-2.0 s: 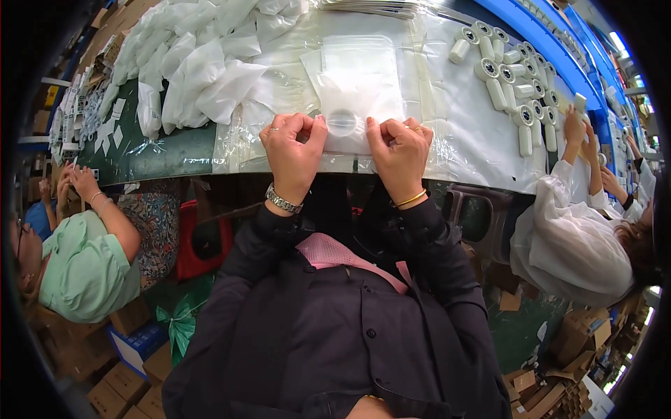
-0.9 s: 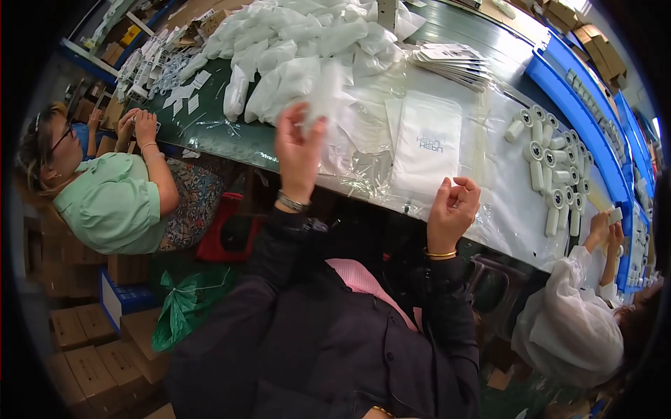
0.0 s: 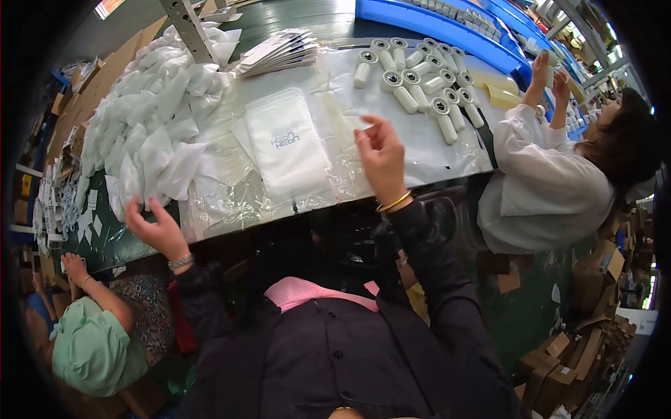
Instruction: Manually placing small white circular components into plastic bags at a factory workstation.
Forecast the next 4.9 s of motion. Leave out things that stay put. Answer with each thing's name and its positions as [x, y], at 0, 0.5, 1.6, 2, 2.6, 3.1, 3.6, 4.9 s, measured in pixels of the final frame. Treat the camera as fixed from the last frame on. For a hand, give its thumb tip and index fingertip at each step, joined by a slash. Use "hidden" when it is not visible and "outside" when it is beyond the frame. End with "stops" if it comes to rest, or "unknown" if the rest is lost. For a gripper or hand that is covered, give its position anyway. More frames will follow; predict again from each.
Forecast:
white handheld mini fan: [399, 91] [391, 97] [306, 184] [309, 203] [300, 183] [291, 149] [275, 139] [275, 151]
left hand: [151, 195]/[135, 195] [279, 190]/[276, 176] [294, 187]/[290, 183] [284, 176]/[282, 174] [291, 180]/[287, 176] [298, 189]/[290, 177] [280, 171]/[266, 137] [259, 200]/[263, 216]
right hand: [357, 132]/[363, 119] [384, 94]/[393, 93] [319, 211]/[323, 180] [328, 221]/[327, 190] [319, 203]/[317, 180] [318, 180]/[324, 161] [330, 185]/[333, 171] [276, 216]/[281, 211]

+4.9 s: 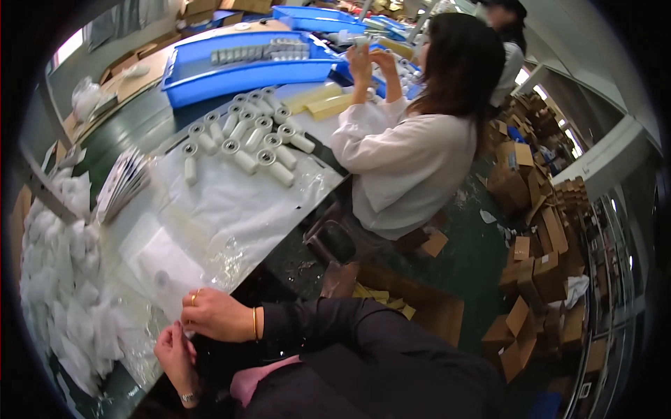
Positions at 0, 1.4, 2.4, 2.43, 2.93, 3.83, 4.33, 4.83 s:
frosted plastic bag: [170, 270] [173, 270] [169, 273] [169, 273] [173, 274] [181, 296] stops
left hand: [174, 320]/[185, 331] [168, 310]/[174, 320] [184, 316]/[196, 321] [185, 316]/[197, 321] [187, 316]/[196, 322] [190, 333]/[177, 321] [190, 332]/[183, 321] [188, 334]/[182, 320]
right hand: [192, 328]/[193, 322] [201, 319]/[206, 316] [198, 321]/[194, 314] [197, 321]/[194, 315] [202, 322]/[200, 317] [230, 297]/[217, 287] [336, 233]/[329, 226] [243, 277]/[237, 272]

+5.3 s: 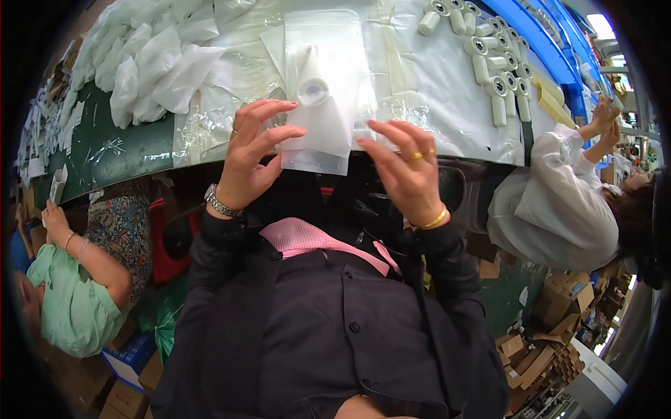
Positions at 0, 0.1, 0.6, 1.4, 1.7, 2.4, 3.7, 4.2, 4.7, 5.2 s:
white handheld mini fan: [311, 84] [313, 84] [308, 75] [295, 75] [317, 84] hidden hidden hidden hidden hidden
frosted plastic bag: [320, 108] [319, 107] [332, 77] [337, 71] [330, 75] [135, 105] hidden hidden [121, 125] [121, 125]
white handheld mini fan: [498, 100] [498, 100] [498, 100] [498, 100] [498, 100] [498, 100] [487, 107] [478, 116] [420, 120] [347, 133]
frosted plastic bag: hidden hidden hidden hidden hidden [343, 68] [343, 68] [343, 68] [343, 68] [327, 76]
left hand: [280, 148]/[300, 132] [279, 146]/[298, 132] [290, 104]/[286, 107] [275, 95]/[264, 93] [327, 101]/[301, 70] [123, 130]/[107, 142] [259, 94]/[260, 80] [259, 95]/[259, 82] [291, 100]/[289, 96] [315, 126]/[314, 114]
right hand: [379, 152]/[371, 142] [359, 150]/[350, 142] [352, 106]/[355, 110] [336, 105]/[345, 105] [366, 100]/[372, 102] [360, 97]/[365, 99] [442, 90]/[460, 99] [431, 111]/[454, 103] [393, 144]/[424, 118] [344, 168]/[366, 133]

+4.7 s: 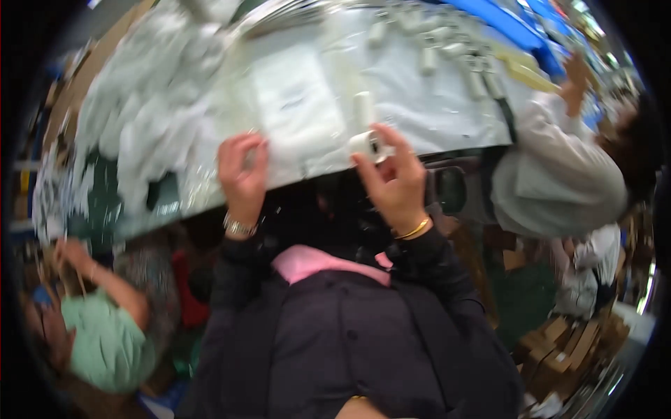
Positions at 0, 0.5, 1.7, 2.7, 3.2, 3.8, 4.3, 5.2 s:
white handheld mini fan: [366, 130] [308, 161] [298, 146] [284, 117] [275, 103] [268, 109] [267, 110] [267, 118]
frosted plastic bag: [297, 105] [283, 115] [284, 112] [289, 111] [295, 121] [286, 124] [283, 121] [284, 136]
left hand: [262, 145]/[259, 141] [287, 162]/[282, 152] [288, 150]/[283, 147] [292, 148]/[279, 111] [280, 166]/[265, 137] [269, 160]/[275, 173] [269, 163]/[275, 177] [258, 173]/[263, 181]
right hand: [357, 158]/[377, 126] [320, 192]/[326, 156] [308, 175]/[312, 147] [327, 156]/[336, 158] [344, 160]/[352, 165] [289, 173]/[291, 168] [281, 174]/[285, 169] [409, 135]/[410, 133]

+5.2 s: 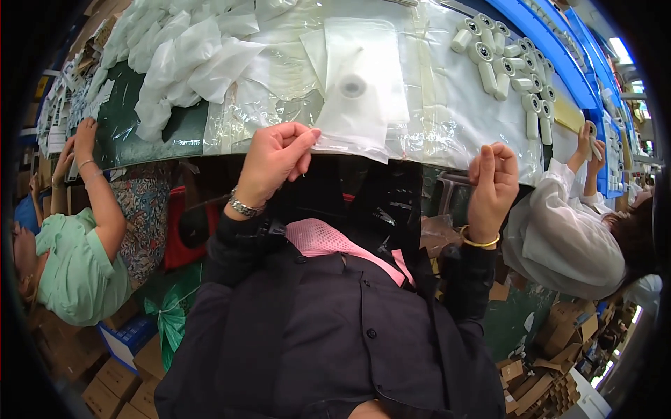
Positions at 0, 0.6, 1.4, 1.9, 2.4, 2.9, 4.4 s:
white handheld mini fan: [352, 79] [351, 79] [353, 79] [338, 86] hidden hidden hidden
frosted plastic bag: [356, 103] [362, 98] [366, 89] [356, 86] [207, 44] [197, 46] hidden
white handheld mini fan: [484, 66] [484, 66] [484, 66] [484, 66] [484, 66] [484, 66] [440, 97]
left hand: [313, 130]/[315, 141] [323, 127]/[330, 118] [331, 91]/[319, 97] [345, 93]/[326, 67] [236, 73]/[222, 47] [206, 74]/[208, 46] [350, 120]/[351, 108]
right hand: [479, 153]/[479, 151] [377, 131]/[377, 119] [382, 102]/[390, 121] [398, 106]/[403, 99] [395, 109]/[397, 101] [391, 105]/[396, 97] [440, 112]/[458, 105]

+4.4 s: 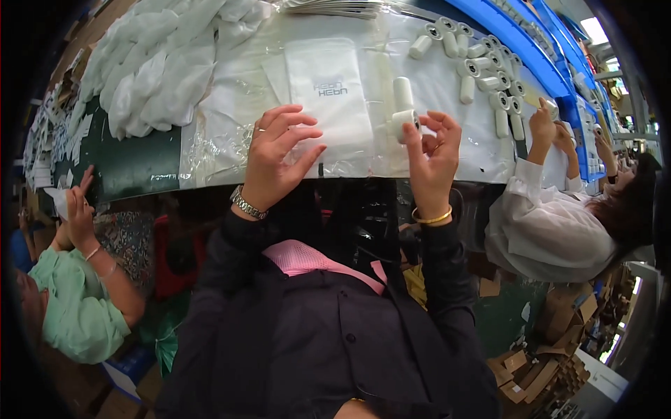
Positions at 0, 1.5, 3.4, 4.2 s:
white handheld mini fan: [405, 112] [364, 145] [346, 151] [348, 151]
frosted plastic bag: [331, 105] [339, 107] [344, 95] [343, 95]
left hand: [317, 144]/[316, 133] [332, 151]/[328, 147] [326, 137]/[331, 126] [314, 142]/[316, 139]
right hand: [406, 127]/[424, 117] [364, 177]/[389, 165] [340, 179]/[357, 175] [331, 175]/[351, 151]

